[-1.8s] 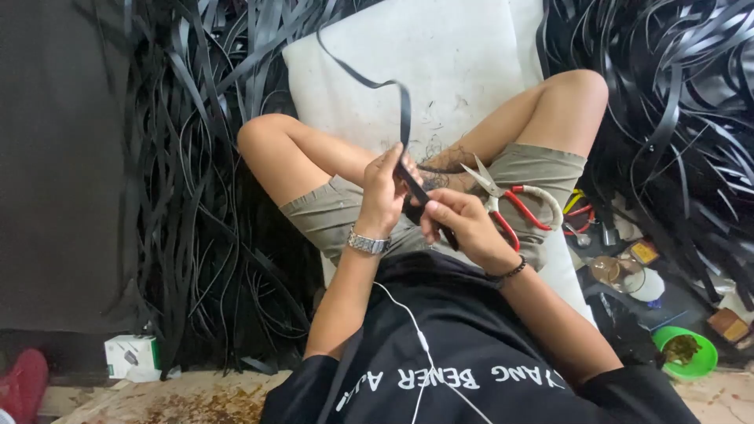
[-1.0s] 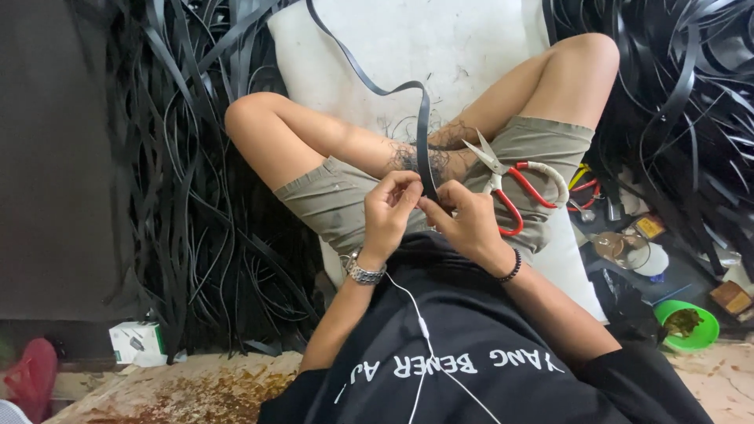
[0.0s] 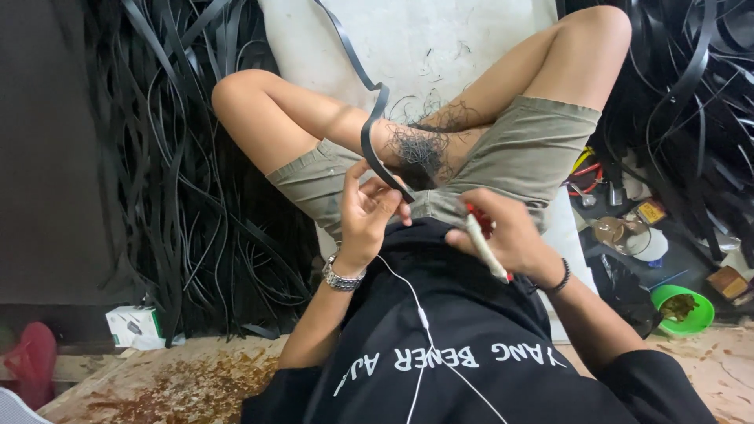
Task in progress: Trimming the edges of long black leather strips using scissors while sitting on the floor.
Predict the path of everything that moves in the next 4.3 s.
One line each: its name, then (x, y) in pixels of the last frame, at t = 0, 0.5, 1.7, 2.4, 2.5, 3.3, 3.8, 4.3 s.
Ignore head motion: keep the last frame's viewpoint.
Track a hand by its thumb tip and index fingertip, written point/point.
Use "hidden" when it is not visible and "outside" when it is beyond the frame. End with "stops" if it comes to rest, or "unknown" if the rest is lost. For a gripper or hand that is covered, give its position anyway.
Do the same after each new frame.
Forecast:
long black leather strip: (383, 92) (380, 109) (373, 109) (371, 122) (373, 124) (374, 129) (394, 144) (367, 150)
scissors with red and white handles: (475, 230) (452, 234) (456, 236) (454, 236) (455, 235) (459, 232) (461, 210) (473, 223)
left hand: (395, 193)/(377, 159) (408, 200)/(388, 167) (387, 183)/(378, 164) (401, 196)/(386, 173) (402, 197)/(386, 174) (407, 200)/(390, 175) (406, 183)/(402, 163) (386, 168)/(366, 143)
right hand: (449, 241)/(458, 202) (428, 244)/(440, 214) (434, 239)/(448, 222) (441, 239)/(451, 227) (442, 237)/(449, 223) (446, 238)/(452, 223) (444, 213)/(448, 214) (453, 231)/(459, 211)

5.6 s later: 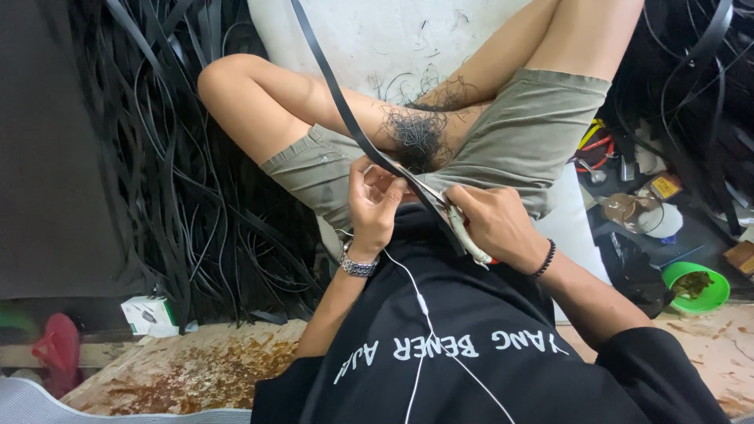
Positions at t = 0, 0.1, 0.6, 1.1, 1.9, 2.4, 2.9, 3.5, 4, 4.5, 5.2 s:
long black leather strip: (356, 130) (356, 130) (358, 137) (344, 150) (394, 141) (367, 138) (370, 140) (374, 141) (374, 143) (402, 145) (369, 147)
scissors with red and white handles: (455, 216) (455, 215) (463, 200) (472, 214) (469, 203) (463, 207) (462, 208) (455, 202) (469, 176) (470, 196) (469, 215)
left hand: (402, 179)/(383, 156) (401, 180)/(382, 156) (398, 180)/(378, 154) (374, 167)/(346, 145) (411, 167)/(402, 144) (408, 167)/(388, 146) (413, 173)/(395, 153) (414, 178)/(395, 155) (400, 160)/(379, 140) (423, 176)/(411, 153) (390, 163)/(378, 148)
right hand: (457, 209)/(456, 208) (453, 208)/(461, 208) (451, 196)/(459, 193) (450, 218)/(456, 201) (454, 205)/(459, 196) (453, 213)/(459, 191) (452, 210)/(461, 197) (441, 200)/(454, 189) (447, 180)/(455, 171) (455, 203)/(459, 194) (455, 219)/(462, 201)

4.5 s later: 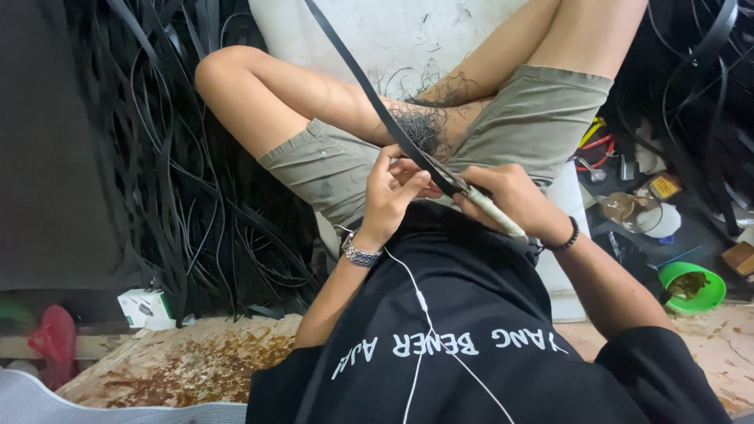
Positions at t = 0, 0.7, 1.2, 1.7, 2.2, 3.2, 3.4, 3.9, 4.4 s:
long black leather strip: (404, 143) (371, 145) (377, 149) (385, 152) (391, 154) (386, 149) (384, 148) (386, 152) (392, 154)
scissors with red and white handles: (472, 194) (471, 214) (459, 210) (457, 205) (455, 202) (489, 188) (476, 207) (460, 209) (457, 207)
left hand: (425, 175)/(412, 151) (392, 161)/(380, 146) (405, 169)/(391, 155) (416, 178)/(399, 156) (419, 180)/(408, 156) (391, 154)/(379, 126) (393, 158)/(379, 130) (410, 172)/(395, 144) (419, 180)/(406, 150)
right hand: (457, 201)/(461, 192) (457, 218)/(464, 199) (450, 210)/(458, 201) (447, 204)/(458, 194) (449, 196)/(456, 194) (467, 190)/(474, 189) (462, 211)/(473, 197) (454, 207)/(466, 202) (464, 198)/(463, 202)

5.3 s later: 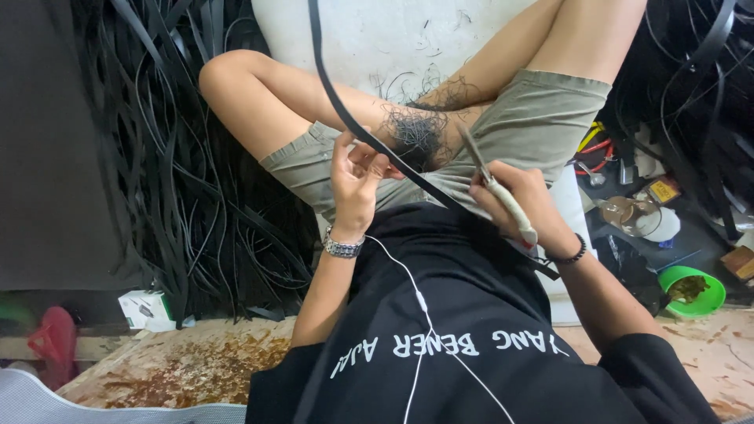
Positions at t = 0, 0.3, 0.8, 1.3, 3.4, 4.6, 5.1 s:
long black leather strip: (386, 153) (388, 150) (389, 153) (395, 154) (414, 153) (394, 147) (395, 150)
scissors with red and white handles: (492, 186) (469, 208) (460, 210) (455, 210) (462, 198) (462, 207) (462, 207)
left hand: (385, 156)/(366, 125) (400, 164)/(380, 135) (412, 178)/(394, 148) (418, 182)/(400, 151) (378, 181)/(392, 209) (410, 167)/(397, 144) (418, 175)/(400, 140)
right hand: (472, 190)/(476, 191) (455, 214)/(464, 197) (456, 209)/(463, 202) (463, 203)/(461, 201) (443, 199)/(449, 200) (463, 203)/(463, 200) (465, 201)/(463, 198)

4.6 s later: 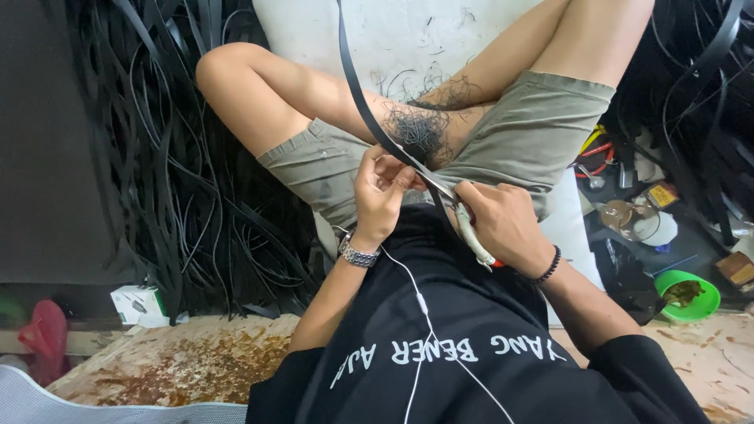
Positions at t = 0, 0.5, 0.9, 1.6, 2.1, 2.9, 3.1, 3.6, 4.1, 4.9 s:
long black leather strip: (395, 148) (395, 151) (399, 156) (396, 156) (395, 149) (397, 154) (402, 159) (410, 163) (401, 150) (398, 153)
scissors with red and white handles: (461, 210) (461, 210) (467, 201) (487, 200) (460, 209) (457, 208) (470, 194) (466, 204) (461, 207) (456, 206)
left hand: (410, 168)/(397, 145) (418, 177)/(400, 141) (417, 180)/(400, 143) (389, 155)/(367, 123) (411, 168)/(392, 134) (418, 178)/(401, 144) (417, 177)/(399, 142) (395, 153)/(386, 129) (411, 166)/(390, 139) (422, 177)/(404, 147)
right hand: (462, 206)/(462, 203) (464, 204)/(462, 201) (457, 200)/(459, 200) (466, 200)/(473, 192) (456, 205)/(463, 202) (464, 202)/(458, 197) (456, 200)/(462, 194) (450, 208)/(459, 207) (456, 204)/(466, 200) (464, 197)/(461, 201)

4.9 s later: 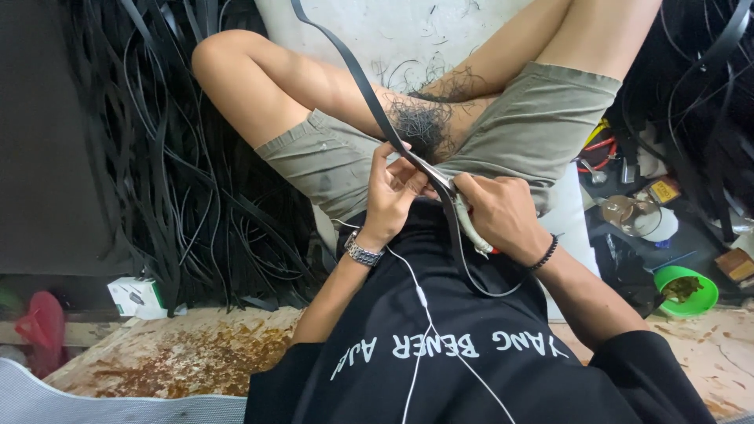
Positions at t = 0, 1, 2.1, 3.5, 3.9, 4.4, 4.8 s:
long black leather strip: (401, 148) (412, 160) (406, 154) (412, 146) (417, 160) (418, 153) (416, 161)
scissors with red and white handles: (458, 203) (478, 199) (471, 206) (495, 222) (501, 199) (459, 187) (464, 187)
left hand: (424, 174)/(407, 143) (397, 147)/(387, 123) (415, 164)/(398, 134) (382, 125)/(360, 86) (418, 164)/(400, 122) (410, 156)/(390, 120) (406, 155)/(383, 117)
right hand: (467, 194)/(464, 198) (459, 205)/(468, 201) (476, 198)/(471, 195) (504, 222)/(508, 208) (473, 209)/(487, 181) (443, 188)/(447, 175) (448, 196)/(448, 182)

